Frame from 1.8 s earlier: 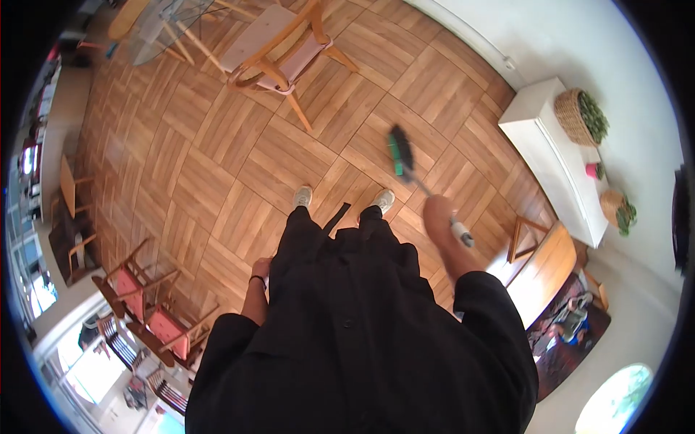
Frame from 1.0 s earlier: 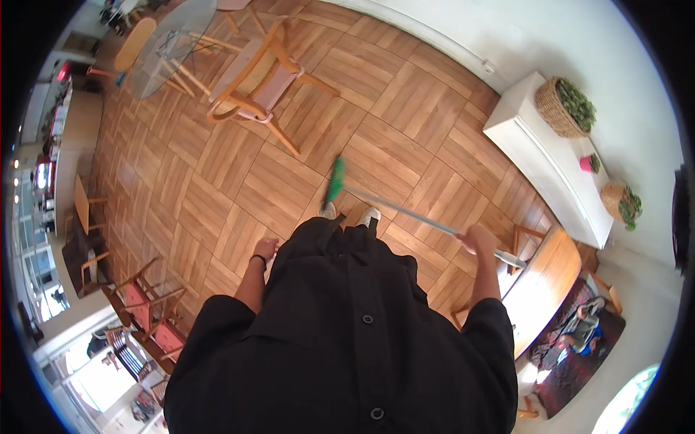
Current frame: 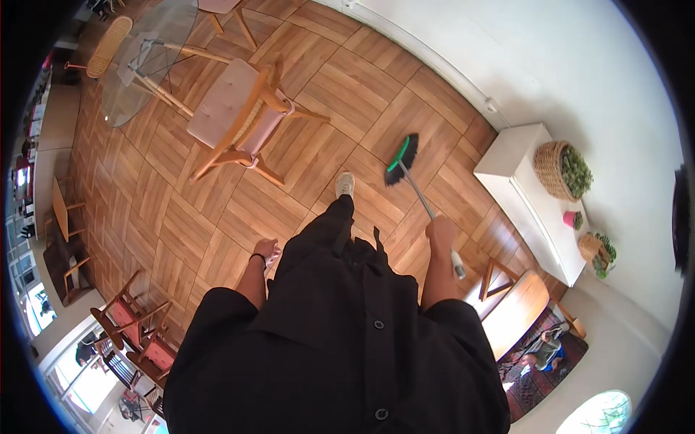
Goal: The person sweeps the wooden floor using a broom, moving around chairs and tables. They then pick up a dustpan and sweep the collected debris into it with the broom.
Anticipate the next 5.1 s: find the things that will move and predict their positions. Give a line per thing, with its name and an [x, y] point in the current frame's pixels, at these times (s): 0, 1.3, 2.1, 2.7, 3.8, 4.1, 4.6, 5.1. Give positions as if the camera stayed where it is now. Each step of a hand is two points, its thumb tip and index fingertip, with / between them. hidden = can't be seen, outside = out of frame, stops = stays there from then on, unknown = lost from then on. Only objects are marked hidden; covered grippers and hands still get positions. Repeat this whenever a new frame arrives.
green broom with silver handle: [420, 195] [447, 74] [324, 221] [342, 301] [197, 294] [254, 341] [191, 292] [170, 323]
left hand: [277, 239]/[277, 245] [379, 232]/[375, 232] [399, 307]/[403, 304] [409, 301]/[412, 296] [350, 291]/[354, 286] [302, 338]/[307, 334] [322, 329]/[328, 323] [298, 337]/[301, 334]
right hand: [434, 224]/[436, 226] [473, 80]/[477, 84] [360, 177]/[367, 165] [327, 276]/[323, 270] [179, 271]/[178, 264] [232, 316]/[231, 310] [167, 274]/[165, 266] [152, 311]/[148, 302]

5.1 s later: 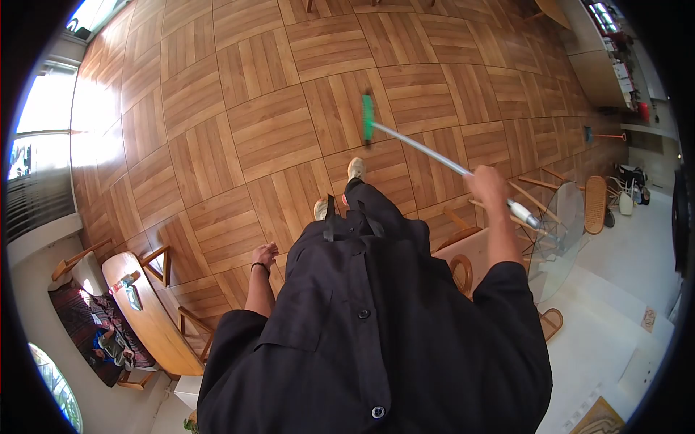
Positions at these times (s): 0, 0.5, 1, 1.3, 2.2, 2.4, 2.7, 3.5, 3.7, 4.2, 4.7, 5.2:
green broom with silver handle: [427, 151] [339, 114] [497, 117] [487, 86] [380, 33] [430, 37] [394, 5] outside outside outside outside outside
left hand: [274, 242]/[275, 247] [289, 223]/[287, 229] [301, 163]/[301, 174] [293, 143]/[293, 153] [226, 101]/[228, 107] [235, 88]/[238, 94] [234, 68]/[235, 75] [245, 66]/[244, 73] [257, 28]/[255, 33] [269, 4]/[267, 10] [250, 12]/[252, 18] outside
right hand: [466, 175]/[475, 181] [381, 128]/[388, 131] [514, 132]/[516, 137] [510, 102]/[515, 108] [418, 44]/[426, 52] [447, 46]/[452, 53] [425, 13]/[434, 22] [389, 0]/[396, 6] [459, 6]/[464, 11] outside outside outside

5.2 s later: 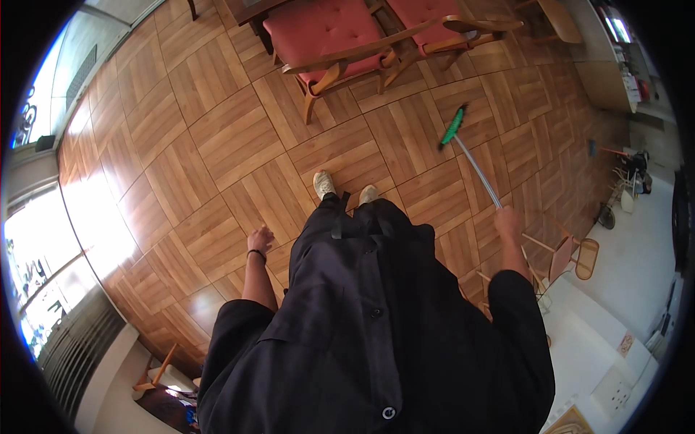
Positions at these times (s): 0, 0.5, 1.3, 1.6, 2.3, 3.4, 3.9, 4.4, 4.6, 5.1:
green broom with silver handle: [479, 171] [388, 134] [493, 179] [520, 165] [473, 89] [521, 179] [413, 285] [481, 203] [506, 156] [534, 163]
left hand: [264, 225]/[268, 229] [270, 224]/[272, 230] [344, 196]/[341, 199] [358, 188]/[352, 193] [375, 136]/[370, 144] [425, 83]/[419, 84] [433, 94]/[430, 94] [482, 87]/[472, 84] [488, 74]/[480, 73] [492, 80]/[491, 78]
right hand: [499, 208]/[502, 214] [427, 179]/[429, 190] [518, 212]/[517, 216] [527, 205]/[525, 211] [485, 124]/[483, 136] [503, 219]/[490, 231] [400, 313]/[394, 317] [471, 225]/[464, 228] [491, 178]/[487, 180] [521, 194]/[507, 206]

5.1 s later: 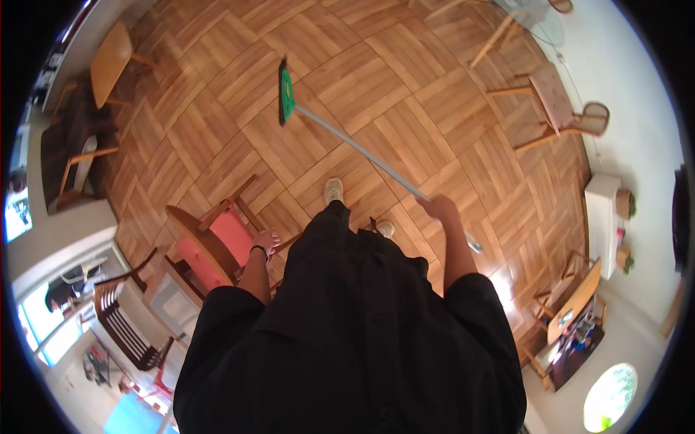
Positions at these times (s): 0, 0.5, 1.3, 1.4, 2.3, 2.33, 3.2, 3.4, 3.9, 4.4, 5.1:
green broom with silver handle: [358, 149] [490, 306] [420, 140] [411, 119] [519, 271] [520, 271] [439, 65] [456, 78] [539, 213] [541, 193] [476, 36]
left hand: [273, 228]/[274, 235] [341, 220]/[338, 225] [313, 168]/[311, 175] [313, 155]/[310, 160] [379, 152]/[375, 156] [377, 156]/[374, 160] [353, 108]/[351, 113] [361, 109]/[356, 114] [417, 114]/[412, 118] [401, 124]/[399, 130] [393, 59]/[391, 66]
right hand: [418, 197]/[435, 210] [499, 333]/[502, 338] [438, 173]/[440, 174] [436, 152]/[440, 157] [522, 289]/[521, 291] [523, 286]/[521, 289] [469, 100]/[476, 114] [500, 130]/[505, 145] [552, 245]/[552, 251] [544, 207]/[541, 211] [510, 72]/[514, 85]

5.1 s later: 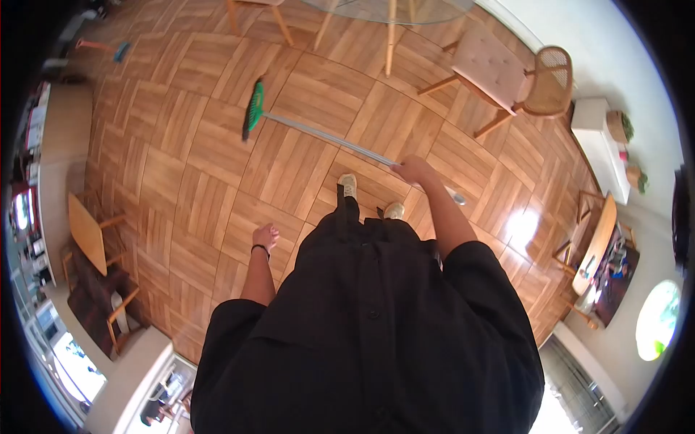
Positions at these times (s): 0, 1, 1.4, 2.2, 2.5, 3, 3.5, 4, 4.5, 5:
green broom with silver handle: [331, 139] [530, 206] [407, 113] [445, 81] [444, 93] [463, 114] [510, 130] [403, 84] [427, 98] [303, 67]
left hand: [271, 222]/[274, 229] [341, 201]/[341, 208] [318, 202]/[318, 209] [301, 125]/[299, 131] [303, 130]/[303, 138] [336, 113]/[334, 119] [337, 130]/[336, 137] [305, 185]/[309, 192] [265, 149]/[266, 156] [263, 196]/[269, 201]
right hand: [392, 166]/[406, 172] [536, 221]/[535, 224] [438, 133]/[440, 136] [475, 126]/[480, 143] [464, 133]/[466, 151] [498, 169]/[494, 194] [529, 155]/[529, 161] [444, 106]/[450, 110] [463, 117]/[473, 125] [347, 74]/[360, 78]

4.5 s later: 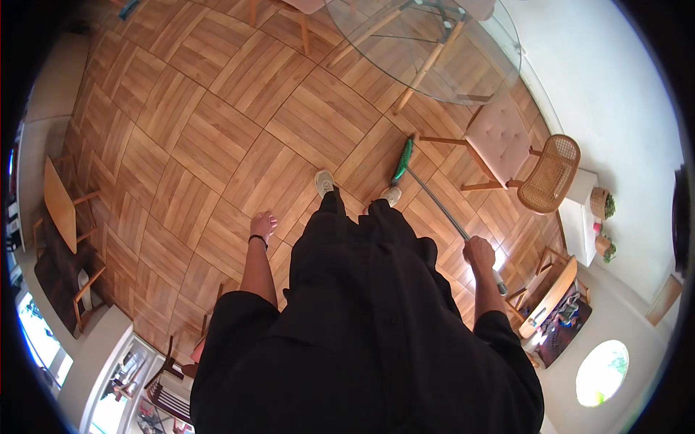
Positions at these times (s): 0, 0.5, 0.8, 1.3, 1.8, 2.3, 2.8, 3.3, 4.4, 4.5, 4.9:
green broom with silver handle: [441, 207] [326, 128] [312, 126] [393, 142] [420, 112] [404, 67] [392, 50] [360, 86] [384, 33] [382, 39] [357, 67]
left hand: [270, 209]/[270, 216] [261, 251]/[266, 256] [265, 242]/[270, 246] [259, 219]/[263, 225] [263, 204]/[267, 211] [228, 159]/[226, 161] [205, 76]/[203, 81] [197, 70]/[194, 76] [224, 19]/[219, 24] [225, 19]/[221, 24] [230, 31]/[226, 36]
right hand: [466, 240]/[471, 246] [372, 156]/[383, 160] [376, 160]/[392, 168] [424, 197]/[431, 210] [429, 164]/[430, 177] [401, 110]/[399, 126] [369, 65]/[367, 71] [341, 128]/[330, 140] [359, 57]/[351, 64] [354, 63]/[348, 72] [330, 104]/[319, 119]

